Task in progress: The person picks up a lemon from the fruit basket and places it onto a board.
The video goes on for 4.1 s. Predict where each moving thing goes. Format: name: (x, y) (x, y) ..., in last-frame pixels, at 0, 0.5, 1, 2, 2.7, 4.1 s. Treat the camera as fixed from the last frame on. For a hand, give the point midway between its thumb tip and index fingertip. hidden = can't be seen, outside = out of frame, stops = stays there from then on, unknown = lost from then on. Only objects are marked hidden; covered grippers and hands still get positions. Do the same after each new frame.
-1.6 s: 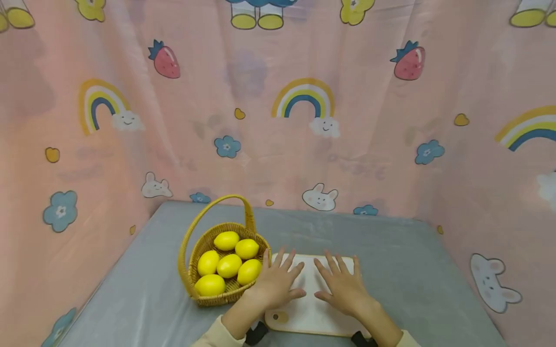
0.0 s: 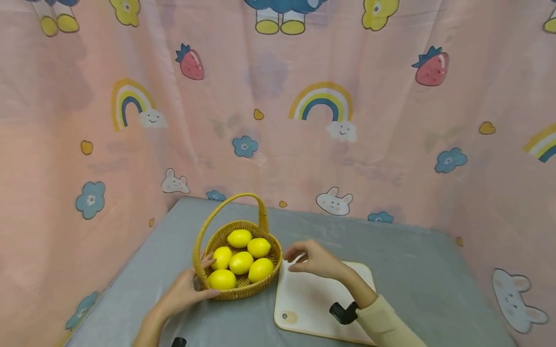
yellow lemon: (261, 270) (261, 270) (257, 272) (259, 272) (259, 267) (355, 273)
right hand: (294, 264) (266, 262) (260, 269) (266, 270) (265, 266) (356, 271)

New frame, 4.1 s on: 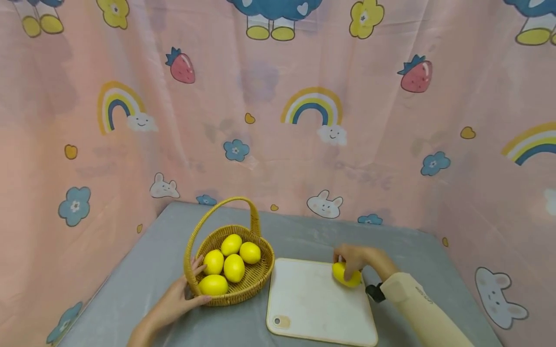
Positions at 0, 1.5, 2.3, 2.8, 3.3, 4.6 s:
yellow lemon: (250, 253) (250, 253) (250, 253) (248, 253) (247, 253) (257, 243)
right hand: (348, 272) (331, 252) (251, 240) (250, 246) (248, 250) (259, 239)

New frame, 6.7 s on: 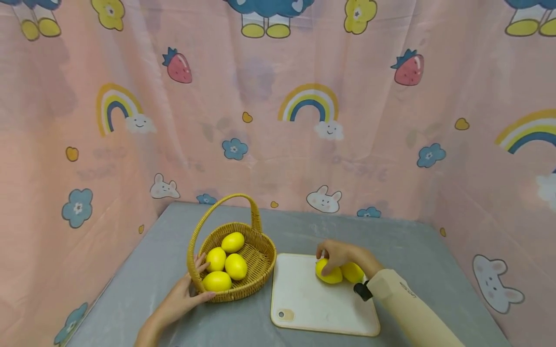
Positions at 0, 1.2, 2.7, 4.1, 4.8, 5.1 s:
yellow lemon: (233, 242) (233, 242) (230, 244) (251, 253) (293, 246) (304, 259)
right hand: (326, 265) (296, 245) (235, 240) (250, 251) (292, 242) (301, 257)

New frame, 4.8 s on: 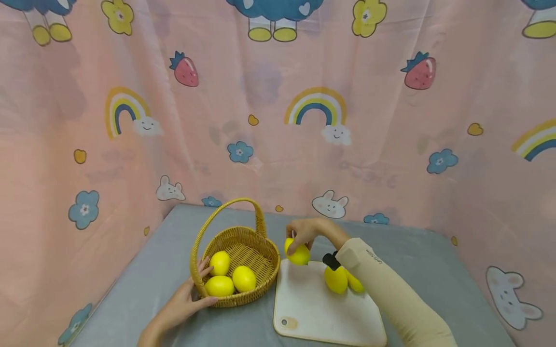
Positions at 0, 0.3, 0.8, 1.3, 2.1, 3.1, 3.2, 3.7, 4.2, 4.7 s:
yellow lemon: (297, 252) (308, 266) (311, 278) (311, 277) stops
right hand: (296, 248) (305, 263) (309, 276) (309, 274) (299, 248) (223, 248) (222, 251) (221, 251) (222, 264) (225, 260)

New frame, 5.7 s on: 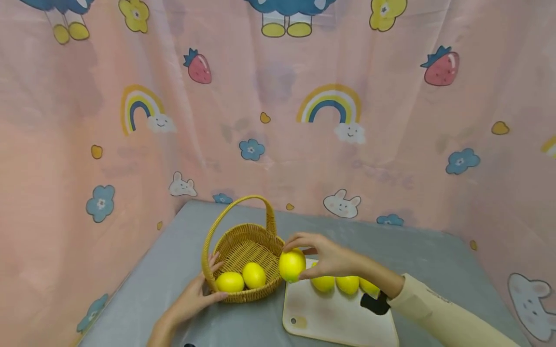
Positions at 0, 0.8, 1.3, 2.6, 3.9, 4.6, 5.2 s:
yellow lemon: (292, 265) (384, 321) (383, 324) (386, 329) stops
right hand: (297, 264) (386, 316) (385, 322) (372, 303) (248, 262) (256, 279) (257, 280)

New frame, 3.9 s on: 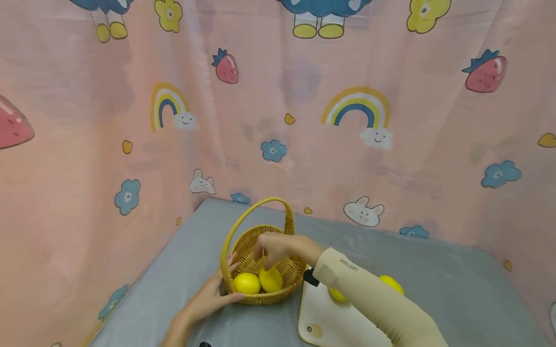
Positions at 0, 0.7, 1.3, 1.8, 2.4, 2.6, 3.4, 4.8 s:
yellow lemon: (271, 280) (272, 281) (272, 281) (271, 280) (271, 271) (277, 265) (339, 298) (374, 332)
right hand: (267, 265) (274, 283) (275, 284) (275, 283) (275, 271) (281, 268) (342, 300) (376, 333)

